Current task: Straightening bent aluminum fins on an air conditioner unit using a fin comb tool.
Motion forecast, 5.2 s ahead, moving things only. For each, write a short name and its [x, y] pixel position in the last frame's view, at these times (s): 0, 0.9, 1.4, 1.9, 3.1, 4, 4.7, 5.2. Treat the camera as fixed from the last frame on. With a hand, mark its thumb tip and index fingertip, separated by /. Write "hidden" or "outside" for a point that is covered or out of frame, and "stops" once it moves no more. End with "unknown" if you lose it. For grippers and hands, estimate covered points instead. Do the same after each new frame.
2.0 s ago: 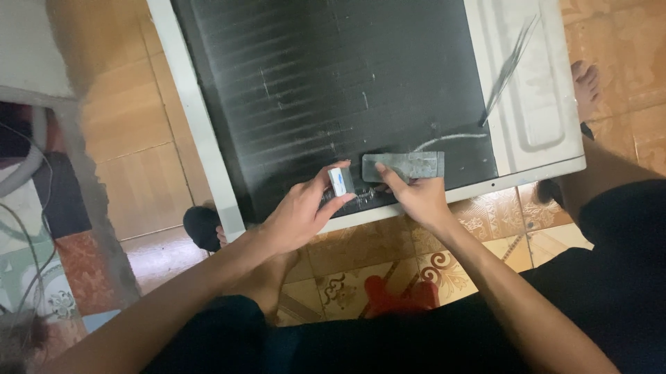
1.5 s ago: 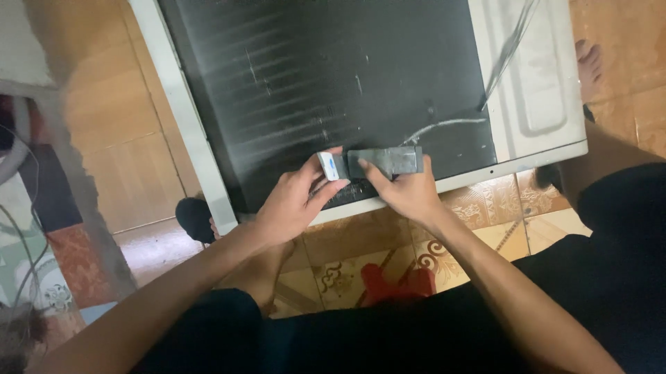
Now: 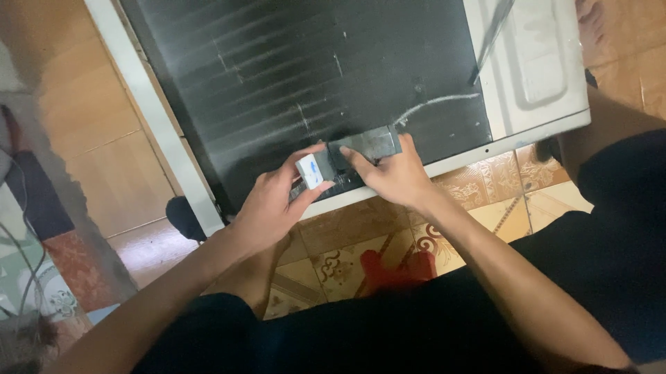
small metal blade with white and blue grip: [315, 169] [314, 170] [316, 169] [314, 168] [327, 183] stops
long gray metal fin comb: [364, 146] [362, 140] [363, 141] [371, 143] [366, 146] [351, 158] [361, 161] [379, 157]
left hand: [325, 187]/[321, 146] [326, 188]/[320, 147] [326, 187]/[323, 145] [325, 185]/[320, 146] [329, 200]/[330, 160] stops
right hand: [350, 147]/[361, 168] [347, 144]/[361, 169] [350, 145]/[349, 161] [357, 148]/[354, 159] [349, 144]/[377, 172] [339, 159]/[363, 181] [346, 160]/[368, 183] [366, 174]/[363, 189]

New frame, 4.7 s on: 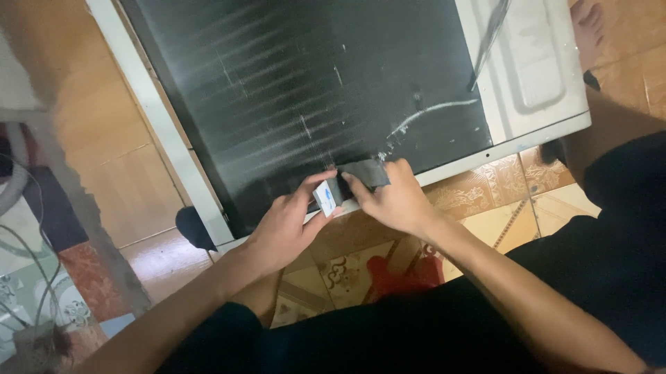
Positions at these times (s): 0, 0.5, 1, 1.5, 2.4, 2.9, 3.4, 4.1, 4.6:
long gray metal fin comb: [363, 173] [381, 168] [374, 175] [371, 175] [374, 179] [409, 147] [402, 154] [379, 174] [374, 182]
right hand: [348, 173]/[370, 196] [369, 185]/[366, 201] [354, 176]/[377, 194] [352, 177]/[379, 198] [355, 188]/[352, 190] [386, 151]/[383, 153] [376, 154]/[375, 163] [358, 174]/[374, 196] [352, 178]/[374, 204]

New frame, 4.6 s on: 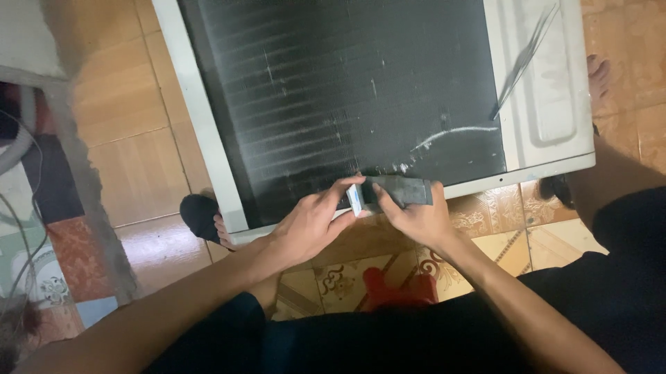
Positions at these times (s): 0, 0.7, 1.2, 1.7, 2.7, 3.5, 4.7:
long gray metal fin comb: [398, 191] [400, 195] [400, 192] [399, 185] [386, 172] [386, 171] [391, 172]
right hand: [378, 185]/[394, 212] [377, 189]/[379, 209] [379, 186]/[377, 198] [381, 178]/[383, 204] [371, 170]/[393, 198] stops

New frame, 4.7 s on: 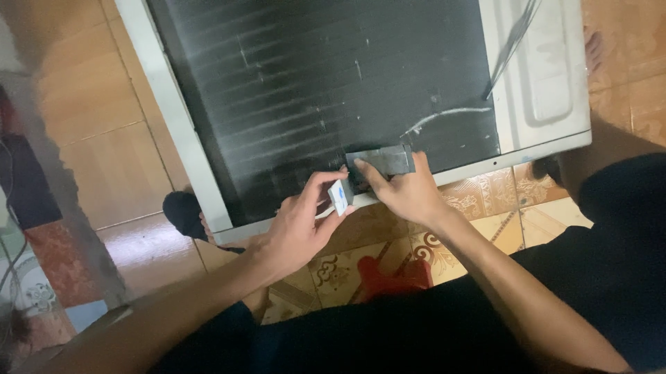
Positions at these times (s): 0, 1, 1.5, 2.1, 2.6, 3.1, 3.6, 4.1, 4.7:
small metal blade with white and blue grip: [341, 195] [339, 197] [342, 195] [341, 198] [340, 193] [324, 169] [328, 183] [334, 189] [340, 187]
long gray metal fin comb: [380, 162] [387, 167] [399, 166] [389, 171] [392, 165] [408, 159] [409, 164] [397, 177] [385, 182]
left hand: [346, 210]/[343, 176] [347, 214]/[341, 180] [350, 212]/[341, 179] [347, 215]/[342, 180] [346, 211]/[344, 173] [337, 192]/[326, 148] [337, 200]/[332, 162] [334, 206]/[337, 166] [333, 206]/[339, 163]
right hand: [361, 162]/[386, 189] [367, 168]/[362, 181] [378, 166]/[384, 183] [368, 167]/[397, 199] [372, 162]/[397, 195] [381, 154]/[385, 180] [383, 159]/[382, 162] [373, 174]/[377, 199] [362, 175]/[376, 207]

